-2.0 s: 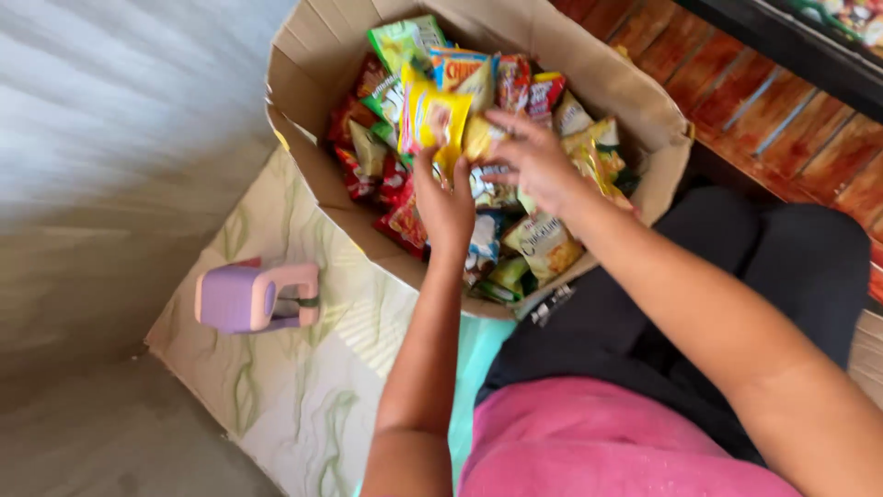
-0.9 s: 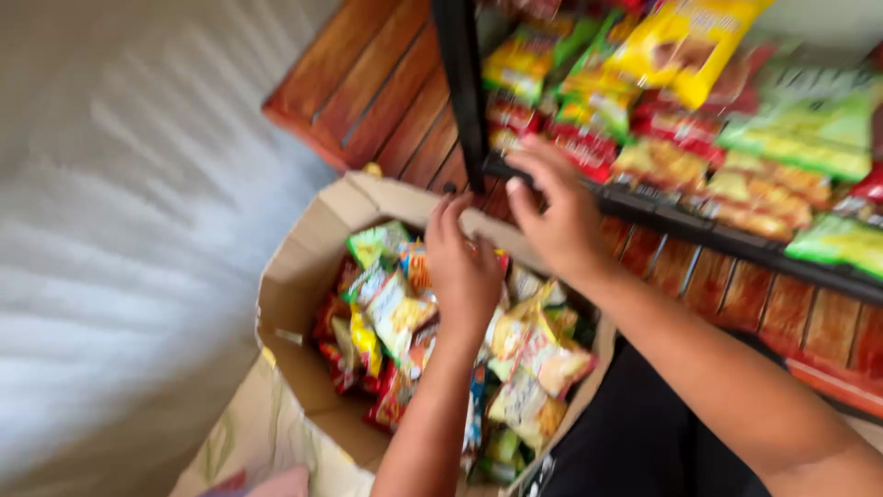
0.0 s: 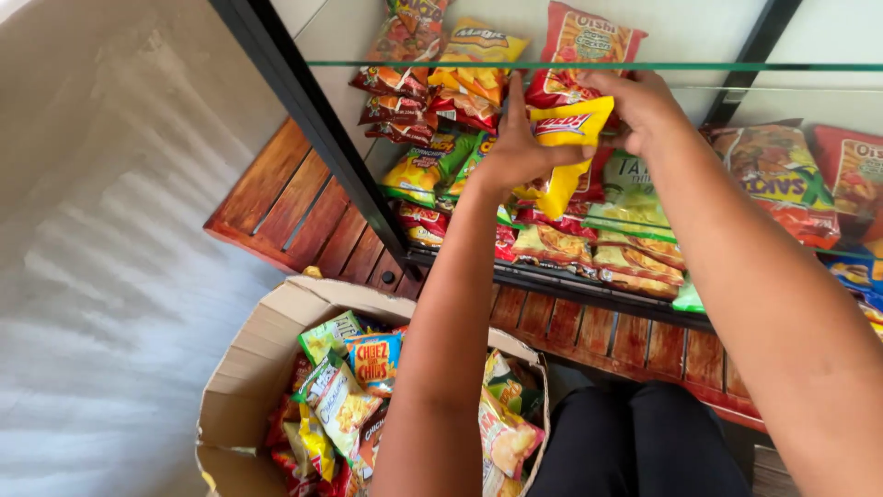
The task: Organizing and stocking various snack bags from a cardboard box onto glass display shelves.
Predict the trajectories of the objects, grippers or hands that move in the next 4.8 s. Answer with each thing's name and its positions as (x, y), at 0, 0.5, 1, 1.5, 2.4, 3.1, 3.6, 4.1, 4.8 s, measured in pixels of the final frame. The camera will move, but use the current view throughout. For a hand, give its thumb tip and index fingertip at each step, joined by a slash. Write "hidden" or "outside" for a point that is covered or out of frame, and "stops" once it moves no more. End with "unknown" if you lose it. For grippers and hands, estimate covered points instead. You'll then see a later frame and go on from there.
yellow Loaded snack bag: (568, 145) (498, 256) (356, 432) (394, 487) stops
bunch of red Oishi snack bags: (582, 58) (518, 187) (395, 371) (416, 407) (496, 434) stops
purple Pillows snack bag: hidden hidden hidden hidden (547, 144) (413, 436) (455, 401) stops
bunch of yellow Magic Chips bags: (476, 66) (476, 66) (476, 66) (476, 66) (476, 66) (476, 66) (476, 66) (521, 17) (503, 156)
left hand: (590, 159)/(509, 71) (524, 258)/(476, 179) (360, 413)/(319, 395) (365, 410)/(327, 393) (541, 177)/(501, 102) (418, 444)/(382, 426) (470, 219)/(431, 183) (513, 19)/(493, 26) (502, 132)/(462, 134)
right hand: (586, 76)/(601, 70) (516, 181)/(521, 164) (399, 392)/(412, 348) (400, 438)/(395, 384) (556, 157)/(565, 115) (421, 419)/(411, 376) (527, 134)/(529, 112) (540, 19)/(531, 36) (510, 123)/(508, 119)

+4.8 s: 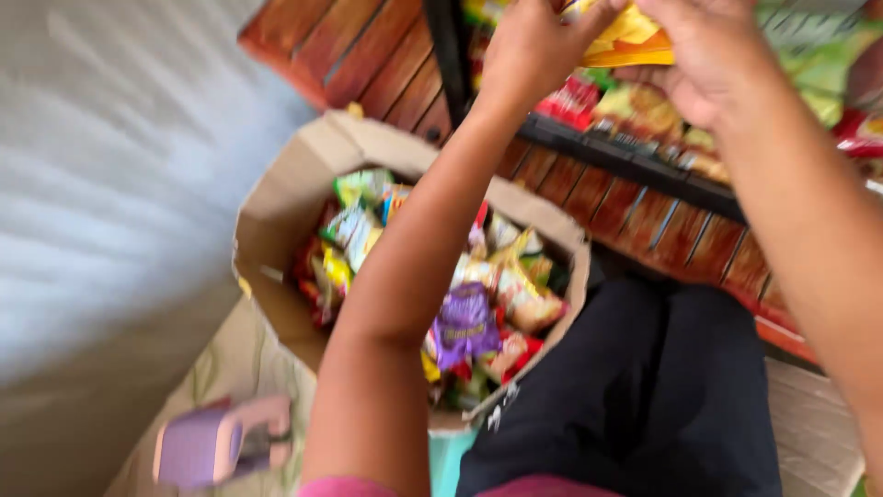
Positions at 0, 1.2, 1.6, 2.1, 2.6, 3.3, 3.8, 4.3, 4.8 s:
purple Pillows snack bag: (465, 324) (465, 324) (465, 324) (465, 324) (465, 324) (465, 324) (468, 258) (453, 234) hidden
bunch of yellow Magic Chips bags: (624, 34) (363, 278) stops
bunch of orange Sakto and brown snack bags: hidden hidden outside outside outside (387, 271) (418, 244) (401, 219) (462, 222)
left hand: (618, 6)/(559, 5) (405, 228)/(370, 195) outside outside (565, 16)/outside (409, 323)/(355, 302) (459, 299)/(399, 252) (452, 261)/(401, 213) (648, 180)/(627, 148)
right hand: outside (450, 182)/(441, 170) outside outside (619, 15)/(601, 0) (409, 321)/(406, 301) (462, 307)/(455, 256) (453, 251)/(456, 212) outside

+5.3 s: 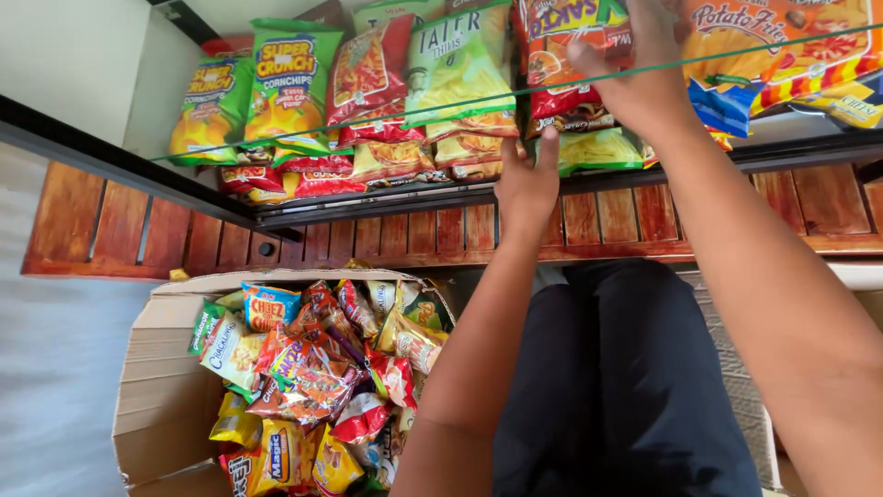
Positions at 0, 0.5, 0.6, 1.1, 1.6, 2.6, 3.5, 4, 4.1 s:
orange Sakto corn chips bag: (577, 34) (587, 50) (594, 58) (567, 185) (306, 314) (306, 320) hidden hidden hidden
red Oishi snack bag: (559, 99) (538, 117) (539, 107) (519, 183) (288, 358) (269, 309) (258, 333) stops
light green Tater Thins bag: (459, 66) (459, 66) (459, 66) (459, 66) (459, 66) (459, 66) (385, 219) (341, 287) (344, 288)
left hand: (561, 132)/(512, 130) (541, 125)/(520, 131) (533, 127)/(510, 135) (507, 221)/(496, 210) (313, 377)/(270, 362) (326, 333)/(282, 299) (367, 271)/(345, 264) (367, 329)/(334, 299) (369, 331)/(339, 301)
right hand: (575, 52)/outside (582, 85)/(616, 54) (587, 91)/(623, 60) (590, 204)/(609, 182) (370, 322)/(352, 288) (352, 321)/(325, 286) (421, 249)/(419, 238) (377, 329)/(364, 305) (381, 327)/(365, 302)

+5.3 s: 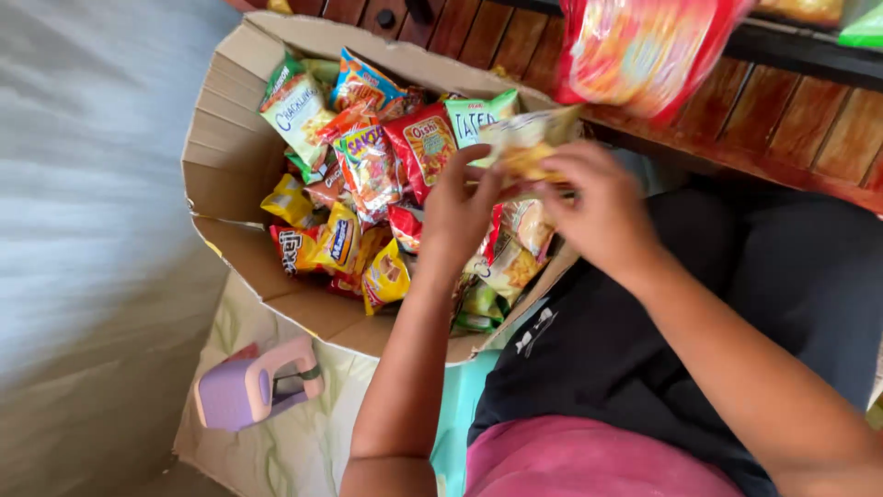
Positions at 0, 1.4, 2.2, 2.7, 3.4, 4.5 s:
cream Cracklings bag: (527, 142) (432, 169) (432, 169) (432, 169) (432, 169) hidden
red and white Oishi snack bag: (646, 48) (524, 91) (525, 258) stops
green Super Crunch bag: outside outside outside (480, 117) (455, 263) (455, 263)
left hand: (501, 171)/(491, 149) (481, 119)/(469, 89) outside (498, 188)/(434, 134) (399, 221)/(336, 202) outside
right hand: (540, 189)/(547, 165) (544, 120)/(550, 62) outside (523, 159)/(501, 115) (462, 202)/(435, 181) outside

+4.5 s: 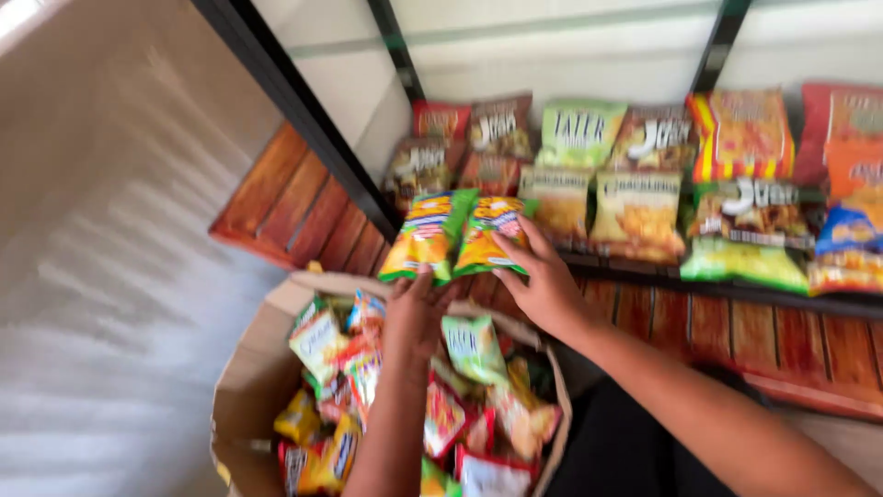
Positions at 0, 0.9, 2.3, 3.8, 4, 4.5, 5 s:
pair of green Super Crunch bags: (458, 235) (420, 474) stops
pair of cream Cracklings bags: (600, 210) (600, 210) (398, 338) (423, 354) stops
brown Mang Juan chicharron bag: (421, 166) (421, 166) hidden (412, 147) (419, 165) (376, 266) (299, 449)
pair of red Oishi snack bags: (490, 175) (490, 175) hidden (486, 159) (492, 170) (457, 260) (358, 421)
left hand: (423, 267)/(426, 264) (507, 297)/(484, 266) (403, 379)/(359, 331) (421, 154)/(389, 172) (424, 162)/(405, 178) (389, 267)/(383, 268) (319, 468)/(295, 480)
right hand: (498, 273)/(495, 234) (550, 283)/(547, 254) (437, 373)/(423, 322) (496, 199)/(486, 155) (505, 205)/(502, 151) (485, 276)/(473, 234) (408, 444)/(362, 433)

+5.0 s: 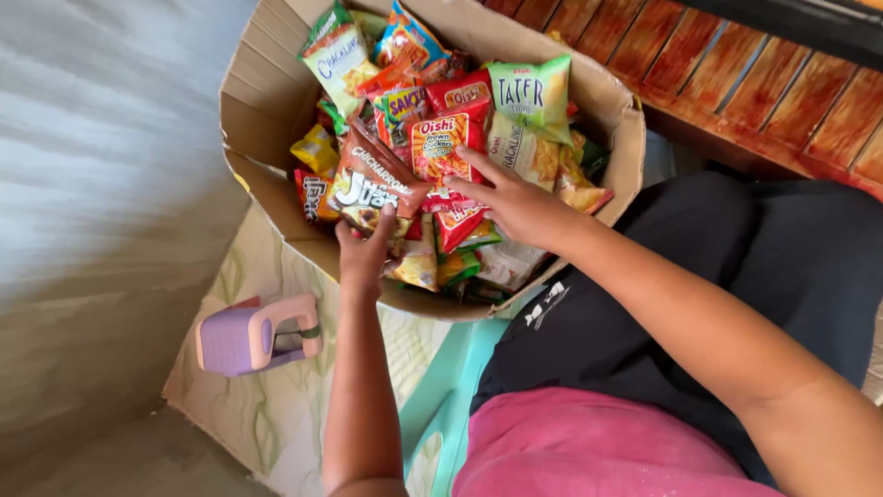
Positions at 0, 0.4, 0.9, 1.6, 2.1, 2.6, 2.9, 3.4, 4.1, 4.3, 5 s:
brown Mang Juan chicharron bag: (374, 184) (404, 157) (501, 62) stops
pair of red Oishi snack bags: (448, 168) (493, 200) (592, 181) stops
green Mang Juan chicharron bag: outside outside outside outside outside (460, 159) (489, 180) stops
golden Crispy Patata bag: outside outside outside outside outside (531, 115) (562, 118) stops
blue and yellow Piattos bag: hidden hidden outside outside outside outside outside outside outside outside (428, 162)
light green Tater Thins bag: outside outside outside outside outside outside outside outside outside outside (523, 116)
left hand: (390, 209)/(362, 214) (421, 178)/(358, 183) outside outside outside (454, 161)/(424, 127) (495, 92)/(449, 52) outside outside outside (495, 168)/(482, 164)
right hand: (489, 210)/(446, 184) (531, 235)/(496, 191) outside outside outside (553, 201)/(537, 141) (623, 118)/(634, 66) outside outside outside (517, 185)/(498, 128)

